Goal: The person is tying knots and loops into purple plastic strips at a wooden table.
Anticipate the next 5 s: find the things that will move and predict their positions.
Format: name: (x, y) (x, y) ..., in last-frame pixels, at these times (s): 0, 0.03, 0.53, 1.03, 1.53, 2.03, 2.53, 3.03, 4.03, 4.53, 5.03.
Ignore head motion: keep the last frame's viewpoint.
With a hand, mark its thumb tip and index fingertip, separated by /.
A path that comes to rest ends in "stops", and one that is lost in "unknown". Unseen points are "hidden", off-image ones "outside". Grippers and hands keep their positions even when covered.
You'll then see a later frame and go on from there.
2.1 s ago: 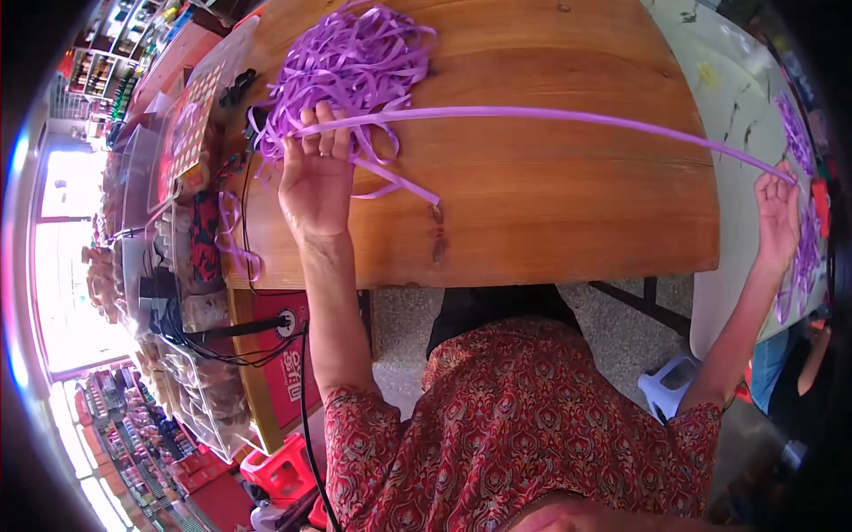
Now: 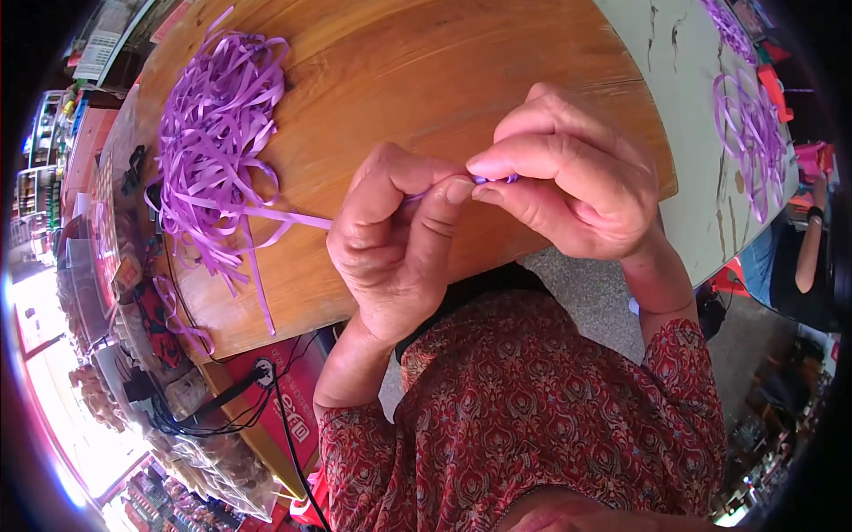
purple plastic strip: (482, 180) (483, 179) (482, 164) (474, 162) (480, 163) (480, 164) (494, 173) (502, 174) (511, 166) (510, 179) (499, 156)
left hand: (461, 180)/(454, 182) (461, 179)/(455, 182) (468, 183)/(460, 160) (463, 177)/(453, 155) (467, 179)/(460, 163) (473, 177)/(467, 161) (491, 188)/(482, 171) (499, 190)/(489, 179) (502, 184)/(497, 168) (505, 190)/(494, 180) (523, 194)/(518, 187)
right hand: (483, 189)/(485, 156) (483, 189)/(487, 156) (497, 186)/(506, 126) (494, 181)/(489, 138) (499, 173)/(501, 139) (493, 176)/(494, 144) (503, 190)/(510, 154) (504, 198)/(516, 161) (524, 178)/(521, 136) (520, 187)/(528, 161) (540, 194)/(543, 197)

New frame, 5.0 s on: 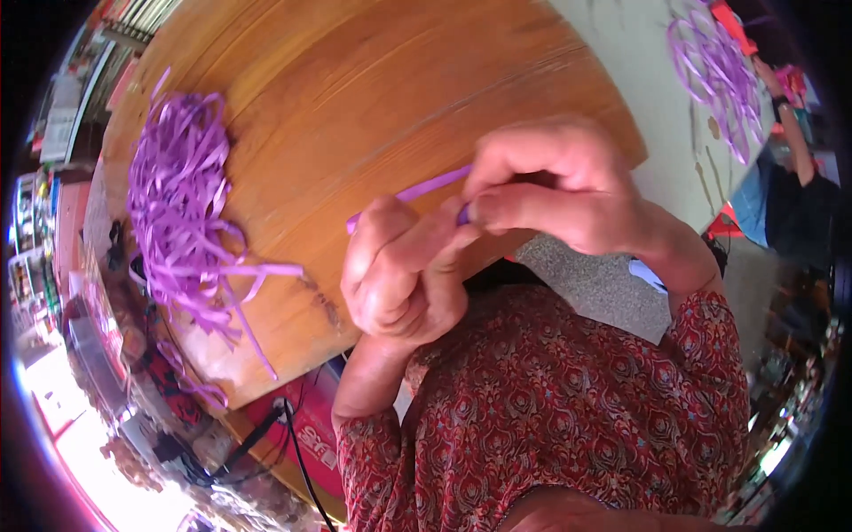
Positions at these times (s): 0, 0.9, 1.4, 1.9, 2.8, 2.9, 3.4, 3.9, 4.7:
purple plastic strip: (433, 185) (510, 176) (501, 164) (631, 114) hidden hidden hidden hidden hidden
purple plastic strip: hidden hidden hidden hidden hidden hidden (208, 99) (277, 159) (313, 74)
left hand: (469, 215)/(457, 214) (501, 182)/(498, 145) (487, 178)/(479, 141) (399, 166)/(390, 130) (509, 167)/(516, 149) (515, 178)/(521, 156) (528, 202)/(540, 165) (458, 140)/(418, 91) (214, 120)/(207, 116)
right hand: (482, 216)/(486, 218) (537, 190)/(520, 168) (518, 174)/(509, 144) (718, 89)/(720, 68) (364, 101)/(348, 97) (255, 119)/(252, 112) (214, 95)/(211, 88) (428, 55)/(359, 30) (542, 48)/(519, 40)

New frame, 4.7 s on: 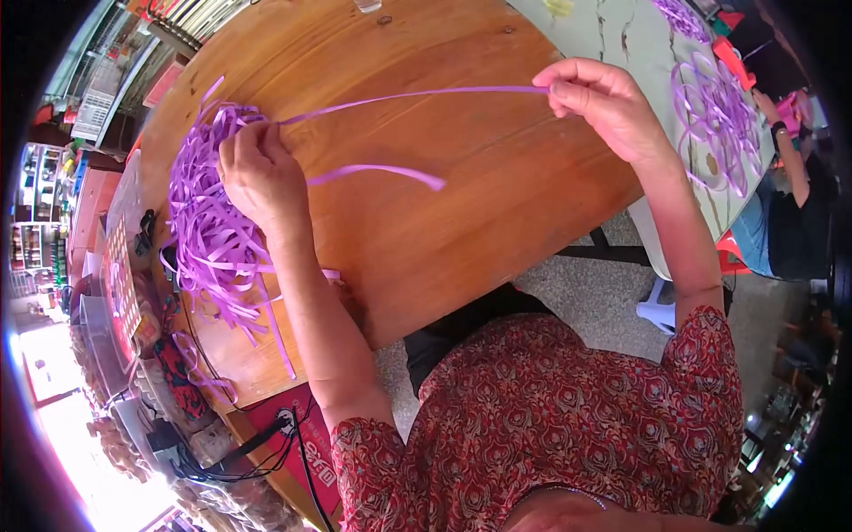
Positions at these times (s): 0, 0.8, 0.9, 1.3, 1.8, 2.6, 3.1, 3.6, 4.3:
purple plastic strip: (373, 101) (351, 162) (355, 162) (351, 167) (356, 169) (352, 164) (367, 154) (359, 158) (355, 159)
left hand: (277, 127)/(271, 121) (445, 134)/(448, 113) (435, 131)/(437, 111) (452, 142)/(454, 129) (491, 157)/(491, 124) (457, 141)/(457, 132) (442, 146)/(440, 133) (456, 140)/(452, 130) (447, 143)/(451, 137)
right hand: (555, 94)/(537, 87) (513, 126)/(505, 115) (511, 115)/(503, 104) (512, 135)/(501, 120) (508, 130)/(508, 125) (515, 163)/(502, 154) (474, 140)/(448, 117) (470, 141)/(466, 124) (479, 138)/(454, 123)

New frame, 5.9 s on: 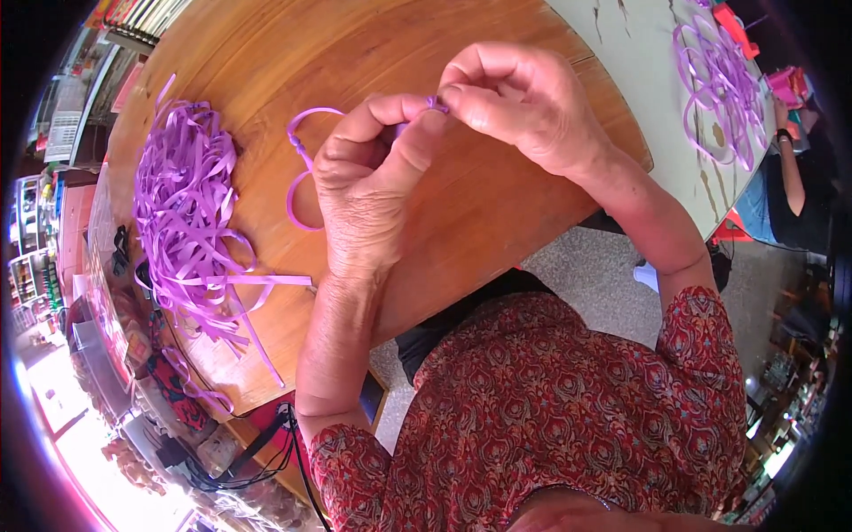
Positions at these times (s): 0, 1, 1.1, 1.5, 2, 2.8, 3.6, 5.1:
purple plastic strip: (305, 157) (311, 150) (312, 150) (311, 150) (312, 146) (314, 141) (312, 154) (374, 135)
left hand: (430, 120)/(424, 105) (423, 123)/(415, 102) (423, 123)/(414, 102) (435, 124)/(424, 100) (425, 118)/(417, 109) (435, 130)/(430, 124) (446, 132)/(443, 130) (135, 210)/(143, 203)
right hand: (450, 99)/(444, 105) (460, 105)/(453, 100) (460, 105)/(455, 101) (460, 101)/(456, 97) (461, 83)/(444, 71) (490, 111)/(488, 105) (493, 133)/(485, 109) (534, 95)/(516, 93)

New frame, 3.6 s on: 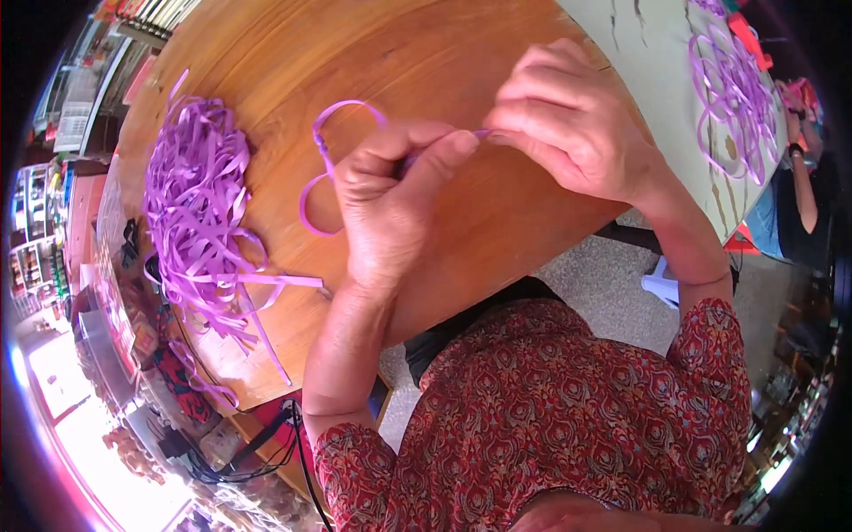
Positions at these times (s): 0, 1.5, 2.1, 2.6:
purple plastic strip: (326, 160) (390, 143) (389, 144) (342, 173)
left hand: (462, 141)/(459, 140) (145, 210)/(154, 203) (486, 127)/(490, 119) (457, 116)/(455, 80)
right hand: (508, 144)/(501, 120) (551, 107)/(532, 103) (550, 103)/(525, 87) (531, 119)/(512, 105)

